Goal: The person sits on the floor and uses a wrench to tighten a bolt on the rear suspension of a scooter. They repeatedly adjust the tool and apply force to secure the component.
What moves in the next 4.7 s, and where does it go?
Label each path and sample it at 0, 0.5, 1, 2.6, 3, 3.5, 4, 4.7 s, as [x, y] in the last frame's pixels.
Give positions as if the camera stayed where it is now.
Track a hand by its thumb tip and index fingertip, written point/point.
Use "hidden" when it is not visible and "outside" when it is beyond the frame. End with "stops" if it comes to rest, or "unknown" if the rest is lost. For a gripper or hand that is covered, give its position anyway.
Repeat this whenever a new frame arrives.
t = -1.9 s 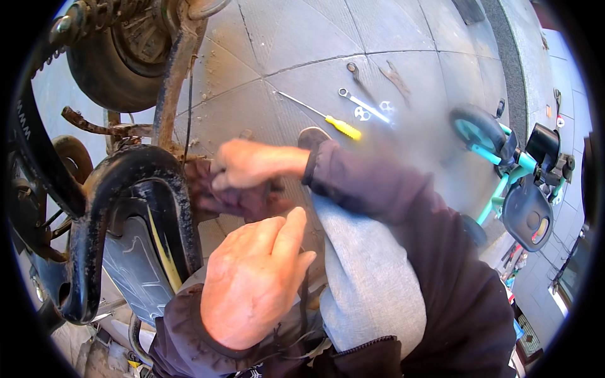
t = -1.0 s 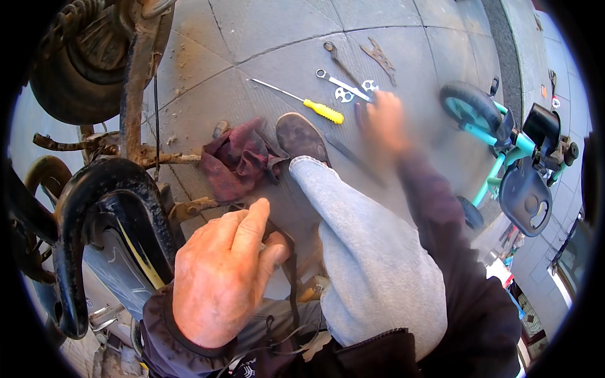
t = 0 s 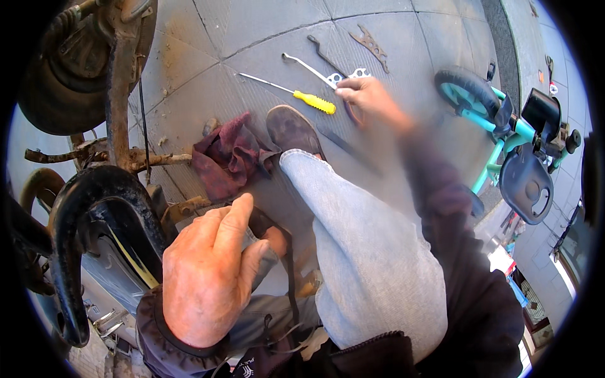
silver ring wrench: [314, 72] [297, 70] stops
dark offset ring wrench: [329, 60] [347, 65] [190, 10] outside outside [128, 84] [148, 71] [149, 34]
left hand: [258, 249]/[245, 199] [269, 248]/[250, 199] [278, 258]/[259, 211] unknown
right hand: [340, 91]/[338, 86] [361, 79]/[365, 78] [230, 41]/[232, 60] [177, 9]/[178, 24] outside [182, 79]/[154, 77] [174, 70]/[177, 48] [172, 34]/[167, 35]

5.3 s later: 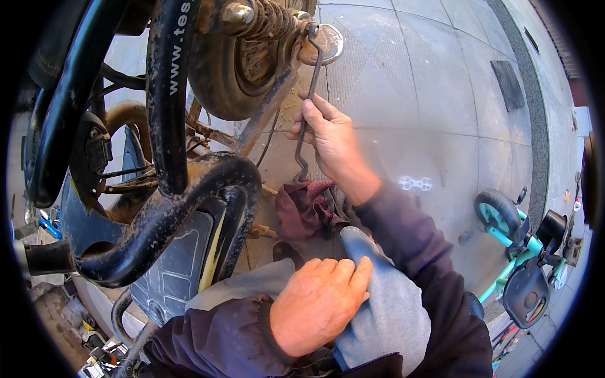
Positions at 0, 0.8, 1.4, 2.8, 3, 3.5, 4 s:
dark offset ring wrench: [309, 102] [297, 108] [298, 104] [293, 102] [301, 99] [296, 103] [319, 101]
left hand: [359, 299]/[366, 263] [360, 299]/[366, 264] [365, 280]/[370, 247] [217, 101]/[181, 110] [226, 104]/[188, 111] [222, 100]/[186, 107] [220, 94]/[188, 104]
right hand: [308, 102]/[300, 95] [296, 98]/[283, 106] [270, 128]/[269, 144] [268, 125]/[279, 132] [273, 123]/[283, 130] [271, 134]/[279, 147] [295, 141]/[302, 149]

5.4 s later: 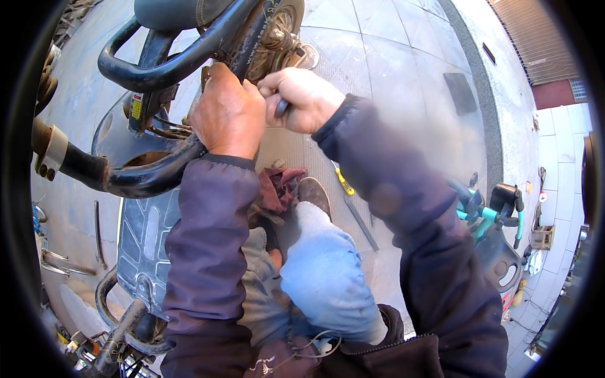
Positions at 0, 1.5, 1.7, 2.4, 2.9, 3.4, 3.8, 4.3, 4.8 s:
dark offset ring wrench: [288, 85] [284, 88] [288, 84] [290, 80] [289, 82] [283, 83] [300, 86] [322, 99] [299, 99]
left hand: [244, 82]/[226, 83] [248, 80]/[230, 80] [252, 82]/[232, 78] [254, 74]/[236, 74] [258, 74]/[236, 76] [253, 72]/[232, 77] [256, 71]/[235, 75] [247, 76]/[220, 81] [242, 78]/[217, 82]
right hand: [261, 86]/[266, 89] [252, 104]/[259, 116] [261, 102]/[267, 113] [260, 108]/[273, 113] [250, 106]/[271, 107] [254, 105]/[262, 113] [280, 103]/[280, 115] [314, 119]/[318, 131] [293, 125]/[294, 123]

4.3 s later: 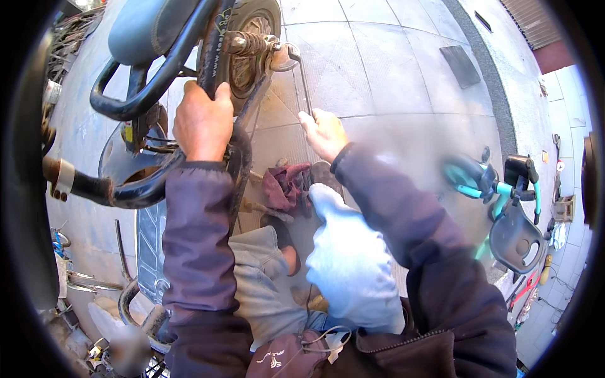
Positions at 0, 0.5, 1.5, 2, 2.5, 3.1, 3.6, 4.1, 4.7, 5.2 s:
dark offset ring wrench: [306, 94] [284, 98] [284, 94] [269, 91] [286, 94] [278, 102] [295, 89] [285, 94] [279, 94] [265, 94]
right hand: [301, 115]/[309, 126] [280, 124]/[284, 122] [276, 118]/[284, 117] [256, 114]/[258, 116] [273, 108]/[274, 115] [266, 134]/[270, 141] [284, 118]/[280, 134] [285, 113]/[277, 131] [273, 112]/[273, 130] [252, 117]/[251, 129]

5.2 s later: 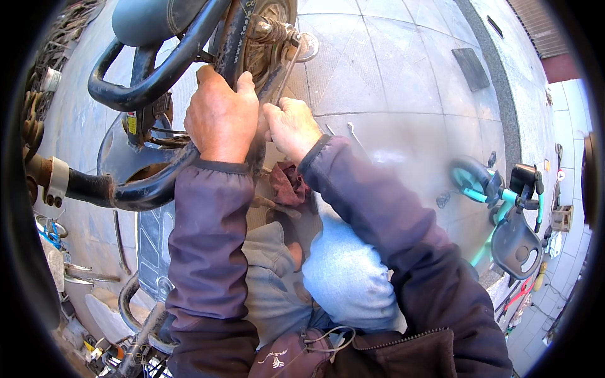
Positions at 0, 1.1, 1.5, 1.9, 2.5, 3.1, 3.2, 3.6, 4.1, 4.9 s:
dark offset ring wrench: [283, 85] [285, 68] [288, 69] [288, 67] [310, 73] [327, 83] [324, 82] [315, 77] [300, 81] [298, 80]
left hand: [245, 77]/[215, 82] [249, 73]/[223, 77] [253, 73]/[227, 77] [248, 72]/[224, 76] [250, 73]/[224, 76] [242, 81]/[213, 83] [239, 82]/[211, 84] [235, 83]/[211, 84] [235, 82]/[213, 85] [242, 79]/[230, 93]
right hand: [268, 109]/[266, 122] [253, 106]/[270, 107] [252, 103]/[272, 105] [250, 97]/[274, 101] [302, 70]/[294, 87] [333, 109]/[336, 110] [331, 110]/[334, 109] [319, 99]/[320, 92] [298, 103]/[299, 96] [299, 94]/[294, 108]

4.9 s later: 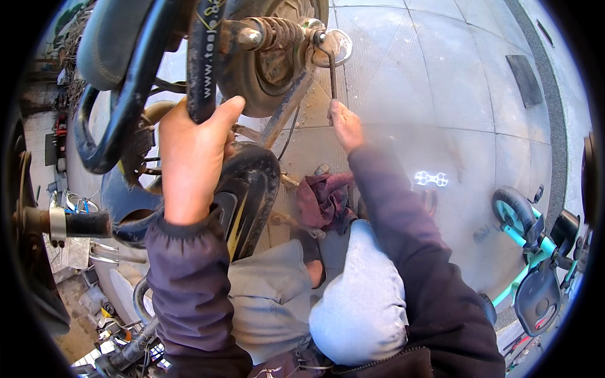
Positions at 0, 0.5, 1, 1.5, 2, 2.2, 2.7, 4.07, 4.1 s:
dark offset ring wrench: [333, 83] [339, 79] [334, 79] [376, 79] [356, 53] [353, 37] [359, 36] [330, 118] [329, 118]
right hand: [332, 101]/[329, 115] [333, 101]/[332, 112] [333, 97]/[332, 109] [361, 101]/[359, 115] [343, 89]/[366, 71] [332, 69]/[342, 57] [330, 67]/[332, 64] [334, 144]/[316, 149] [333, 145]/[316, 150]

